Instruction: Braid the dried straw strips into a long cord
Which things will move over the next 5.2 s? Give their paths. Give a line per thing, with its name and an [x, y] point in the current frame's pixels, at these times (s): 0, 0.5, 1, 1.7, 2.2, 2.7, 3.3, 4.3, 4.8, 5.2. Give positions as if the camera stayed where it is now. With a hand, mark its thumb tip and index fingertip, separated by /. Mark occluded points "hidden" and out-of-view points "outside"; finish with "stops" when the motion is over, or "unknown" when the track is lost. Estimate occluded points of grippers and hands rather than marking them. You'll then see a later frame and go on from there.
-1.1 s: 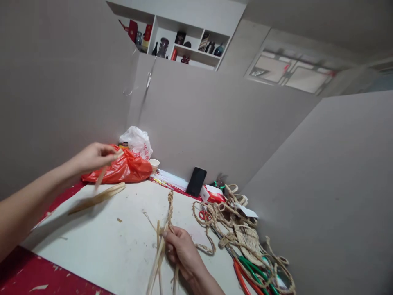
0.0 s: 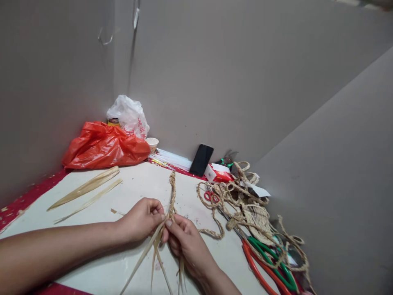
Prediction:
left hand: [169, 217]/[165, 219] [167, 217]/[165, 220] [171, 218]/[165, 216] [168, 225]/[164, 217] [164, 227]/[162, 222] [163, 221]/[165, 222] [166, 223]/[163, 226] [167, 228]/[164, 238] [164, 229]/[160, 237] [171, 227]/[168, 234]
right hand: [165, 218]/[167, 232] [169, 218]/[169, 228] [170, 218]/[168, 229] [168, 221]/[165, 234] [169, 224]/[169, 231] [169, 223]/[170, 232] [165, 221]/[169, 239] [167, 232]/[169, 247] [161, 231]/[165, 253] unknown

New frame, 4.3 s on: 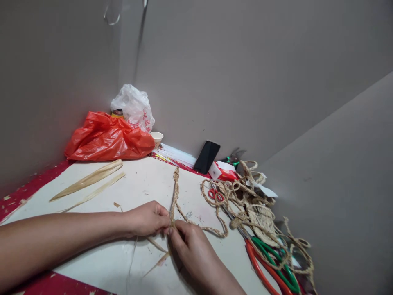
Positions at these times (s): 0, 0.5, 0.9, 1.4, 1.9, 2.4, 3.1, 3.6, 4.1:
left hand: [171, 224]/[168, 234] [168, 225]/[163, 232] [175, 223]/[172, 231] [180, 225]/[172, 233] [166, 230]/[166, 239] [174, 242]/[176, 237] [160, 208]/[156, 211] [169, 210]/[168, 220] [168, 223]/[161, 230]

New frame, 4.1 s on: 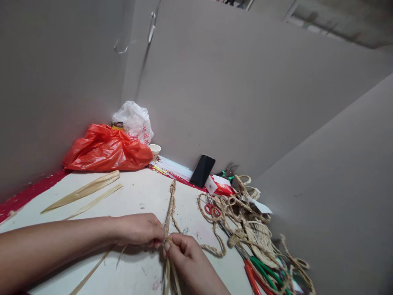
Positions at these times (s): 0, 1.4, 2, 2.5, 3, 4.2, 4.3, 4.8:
narrow pale straw strip: [93, 203] [93, 203] [93, 203] [93, 203] [93, 203] [122, 211] [130, 240] [148, 261]
left hand: [164, 239]/[157, 248] [170, 240]/[166, 246] [164, 245]/[161, 254] [153, 259]/[153, 257] outside [140, 195]/[138, 195] [153, 211]/[151, 208] [167, 240]/[162, 230]
right hand: [162, 240]/[165, 258] [183, 231]/[181, 246] [166, 235]/[173, 259] [163, 238]/[172, 261] [164, 239]/[166, 252] [166, 233]/[167, 248] stops

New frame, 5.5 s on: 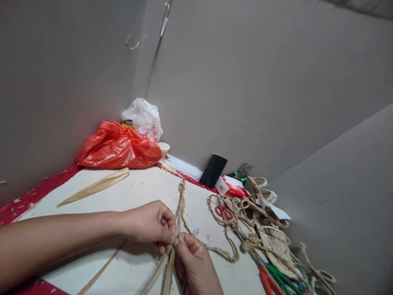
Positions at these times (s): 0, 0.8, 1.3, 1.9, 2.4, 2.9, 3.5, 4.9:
narrow pale straw strip: [161, 265] [166, 264] [162, 259] [153, 248] [138, 255] [138, 270] [136, 255] [138, 252]
thin curved straw sliver: hidden [132, 201] [102, 154] stops
left hand: [178, 244]/[174, 238] [124, 163]/[123, 160] [168, 213]/[161, 215] [174, 224]/[172, 224] [172, 226]/[172, 228] [179, 241]/[173, 245] [174, 247]/[170, 239] [170, 231]/[167, 237]
right hand: [173, 235]/[169, 247] [173, 236]/[173, 248] [174, 236]/[171, 246] [175, 237]/[172, 245] [181, 234]/[176, 245] [175, 233]/[176, 250] [173, 234]/[176, 253] [174, 235]/[180, 258]

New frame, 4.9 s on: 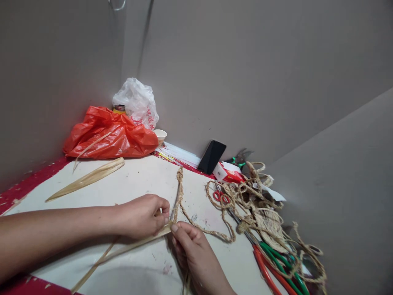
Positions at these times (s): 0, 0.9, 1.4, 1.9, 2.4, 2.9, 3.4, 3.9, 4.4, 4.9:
braided straw cord: [176, 205] [176, 204] [176, 205] [176, 204] [176, 196] [176, 210] [176, 209] [177, 212] [174, 214] [174, 215]
narrow pale straw strip: [135, 244] [134, 267] [124, 282] hidden hidden hidden hidden hidden hidden hidden
left hand: [168, 220]/[165, 227] [171, 229]/[168, 230] [166, 230]/[161, 237] [164, 260]/[171, 247] [176, 235]/[180, 239] [175, 239]/[175, 247] [172, 234]/[170, 247] [175, 236]/[168, 245] [173, 241]/[168, 255] [180, 242]/[173, 250]
right hand: [172, 224]/[178, 245] [173, 223]/[174, 241] [171, 225]/[175, 243] [173, 227]/[170, 239] [173, 227]/[174, 242] [174, 233]/[177, 248] [173, 234]/[174, 249] [176, 242]/[172, 253] [169, 243]/[164, 264] outside

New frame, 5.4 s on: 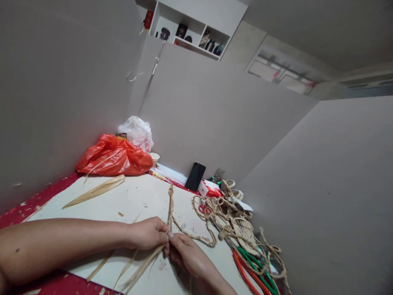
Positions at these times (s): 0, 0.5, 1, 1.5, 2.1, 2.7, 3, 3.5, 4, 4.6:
left hand: [172, 241]/[168, 252] [168, 236]/[164, 244] [170, 241]/[163, 252] [168, 218]/[166, 227] [172, 236]/[168, 251] [168, 234]/[169, 246] [167, 234]/[162, 243] [166, 231]/[162, 242] [165, 236]/[166, 239] [162, 241]/[166, 240]
right hand: [168, 230]/[168, 253] [172, 229]/[171, 246] [172, 228]/[174, 251] [170, 231]/[168, 249] [170, 230]/[168, 248] [171, 231]/[169, 247] [170, 232]/[169, 250] [168, 232]/[166, 251] [167, 232]/[166, 253] [164, 233]/[172, 253]

